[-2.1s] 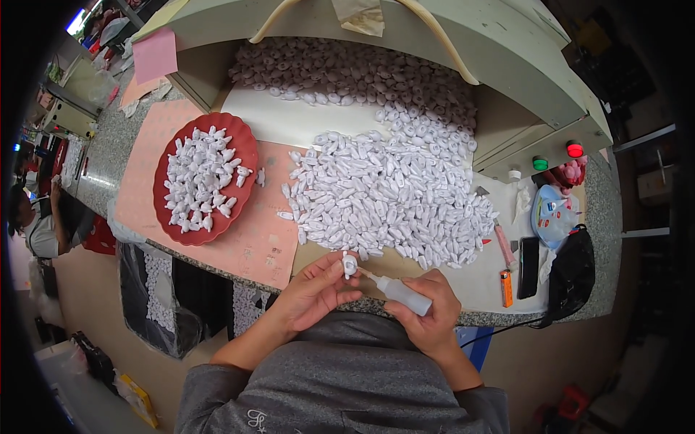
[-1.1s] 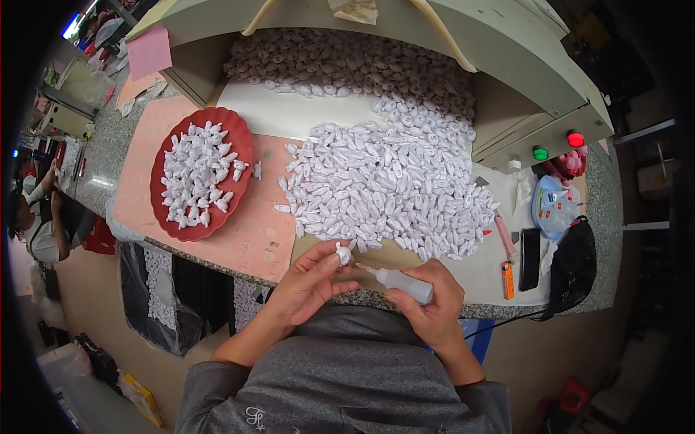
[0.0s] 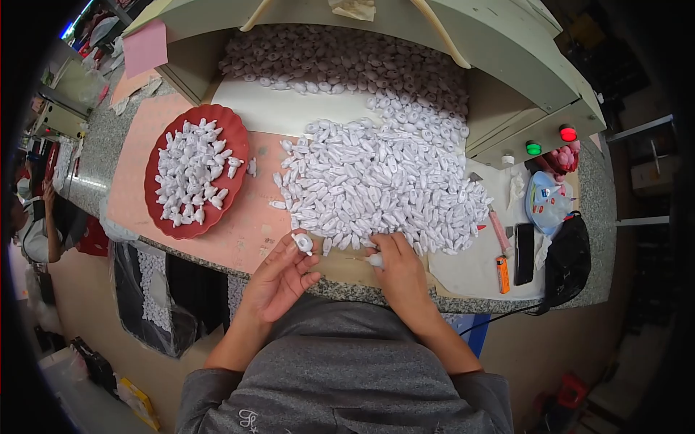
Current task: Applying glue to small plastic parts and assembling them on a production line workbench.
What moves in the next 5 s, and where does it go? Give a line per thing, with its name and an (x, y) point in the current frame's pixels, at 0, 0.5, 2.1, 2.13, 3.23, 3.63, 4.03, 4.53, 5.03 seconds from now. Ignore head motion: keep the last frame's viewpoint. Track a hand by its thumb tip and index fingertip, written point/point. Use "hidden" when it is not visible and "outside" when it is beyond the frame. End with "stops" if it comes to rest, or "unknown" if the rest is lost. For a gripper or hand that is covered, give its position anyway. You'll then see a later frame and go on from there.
translucent glue bottle: (376, 259) (386, 279) (387, 263) (393, 259) (424, 256) (380, 269) (389, 274) (408, 275) (398, 282)
rounded white plastic body part: (304, 243) (332, 258) (249, 216) (224, 206) hidden hidden hidden hidden hidden
slim white plastic piece: hidden (349, 263) (262, 214) (237, 202) hidden hidden hidden hidden hidden
rounded white plastic body part: hidden hidden hidden hidden (368, 186) (366, 233) (344, 240) (337, 255) (338, 259)
left hand: (289, 246)/(303, 232) (320, 262)/(328, 249) (247, 228)/(244, 206) (232, 219)/(225, 196) (359, 195)/(365, 176) (357, 242)/(364, 228) (336, 244)/(348, 232) (323, 255)/(340, 242) (324, 256)/(342, 249)
right hand: (377, 259)/(379, 243) (359, 273)/(360, 260) (358, 262)/(361, 247) (363, 261)/(367, 247) (398, 257)/(406, 228) (364, 268)/(368, 248) (373, 282)/(381, 262) (400, 288)/(411, 267) (388, 287)/(404, 268)

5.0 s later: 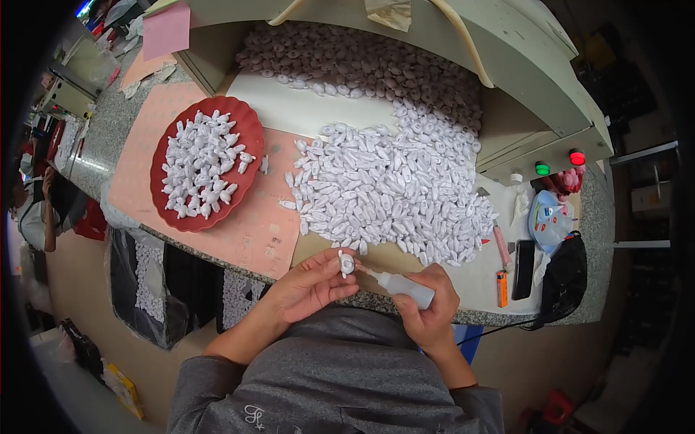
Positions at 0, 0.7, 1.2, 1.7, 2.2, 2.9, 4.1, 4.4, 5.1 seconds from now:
translucent glue bottle: (406, 290) (404, 290) (405, 289) (406, 273) (372, 269) (392, 263) (385, 286) (383, 283) (438, 283)
rounded white plastic body part: (346, 264) (343, 264) (343, 265) (307, 245) (308, 246) (317, 249) (339, 266) (339, 260) hidden
slim white plastic piece: hidden hidden hidden hidden hidden (361, 248) (352, 271) (352, 266) hidden
left hand: (333, 260)/(351, 254) (331, 260)/(349, 253) (331, 258)/(350, 256) (293, 245)/(310, 235) (289, 246)/(306, 235) (302, 250)/(316, 235) (332, 271)/(337, 261) (331, 264)/(337, 258) unknown
right hand: (396, 295)/(412, 277) (394, 295)/(408, 280) (396, 293)/(411, 278) (390, 272)/(398, 259) (367, 260)/(368, 245) (365, 259)/(369, 246) (360, 280)/(359, 270) (359, 275)/(360, 263) (424, 256)/(423, 241)

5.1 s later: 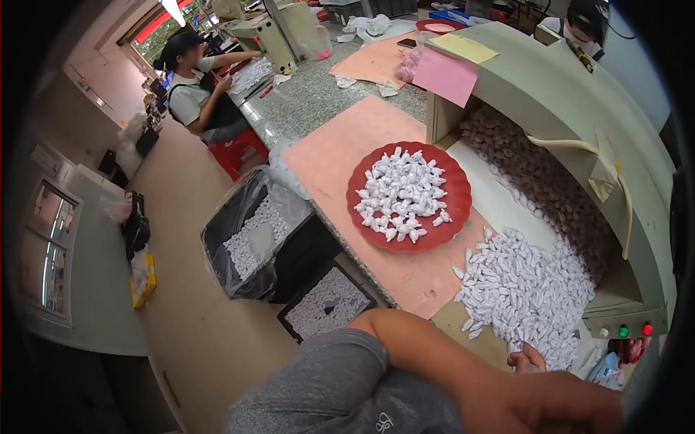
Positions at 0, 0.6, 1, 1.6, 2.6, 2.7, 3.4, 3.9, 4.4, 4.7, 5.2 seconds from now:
translucent glue bottle: (520, 383) (541, 395) (542, 410) (544, 402) (533, 410) (532, 410) (517, 387) (501, 378) (505, 382) (503, 378) (501, 377)
rounded white plastic body part: hidden hidden hidden hidden hidden hidden (520, 293) (464, 333) (467, 337) stops
right hand: (519, 359)/(523, 349) (532, 376)/(538, 367) (539, 389)/(543, 384) (540, 384)/(545, 378) (530, 393)/(538, 387) (531, 394)/(537, 388) (507, 374)/(518, 366) (477, 382)/(493, 365) (484, 387)/(515, 371) (484, 382)/(512, 368) (483, 380)/(509, 367)

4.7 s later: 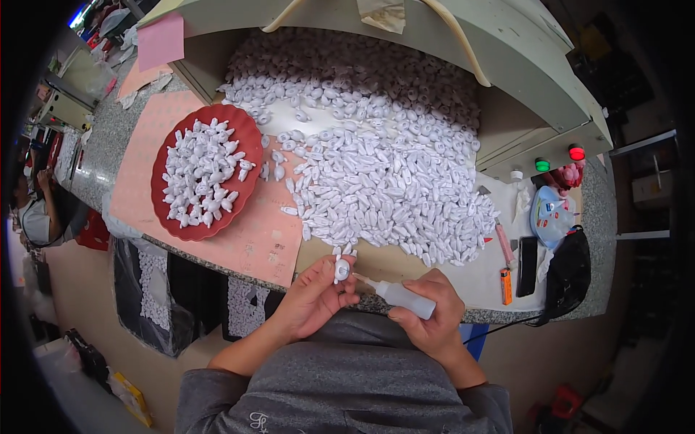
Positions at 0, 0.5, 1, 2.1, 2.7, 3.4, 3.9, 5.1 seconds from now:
translucent glue bottle: (406, 299) (403, 300) (407, 299) (361, 274) (393, 293) (416, 278) (412, 297) (428, 281)
rounded white plastic body part: (342, 270) (343, 272) (342, 272) (257, 244) (345, 275) (376, 270) (375, 288) hidden
slim white plastic piece: hidden hidden hidden hidden (362, 279) (388, 270) (385, 290) hidden
left hand: (329, 267)/(349, 259) (330, 267)/(350, 261) (327, 265)/(351, 262) (244, 247)/(262, 230) (333, 282)/(345, 265) (361, 279)/(366, 261) (364, 297)/(368, 283) (332, 119)/(338, 107)
right hand: (385, 314)/(410, 284) (383, 314)/(406, 284) (391, 309)/(410, 287) (361, 282)/(362, 259) (370, 288)/(371, 276) (388, 280)/(393, 271) (381, 298)/(386, 291) (406, 283)/(412, 258)

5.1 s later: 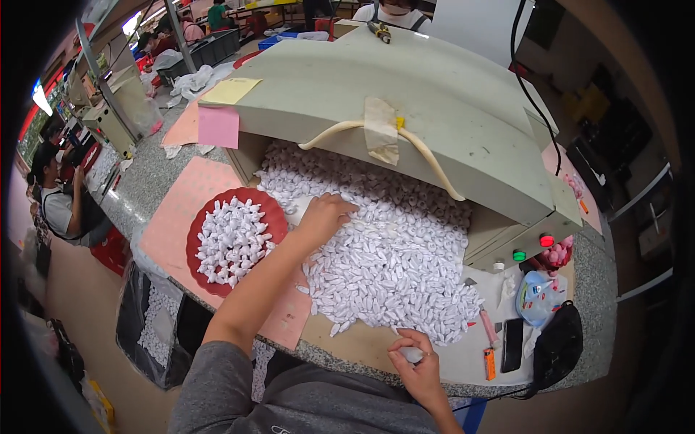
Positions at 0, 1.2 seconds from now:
translucent glue bottle: (412, 354) (426, 360)
left hand: (347, 216)/(353, 207) (404, 226)/(413, 211)
right hand: (392, 354)/(400, 335) (410, 360)/(427, 345)

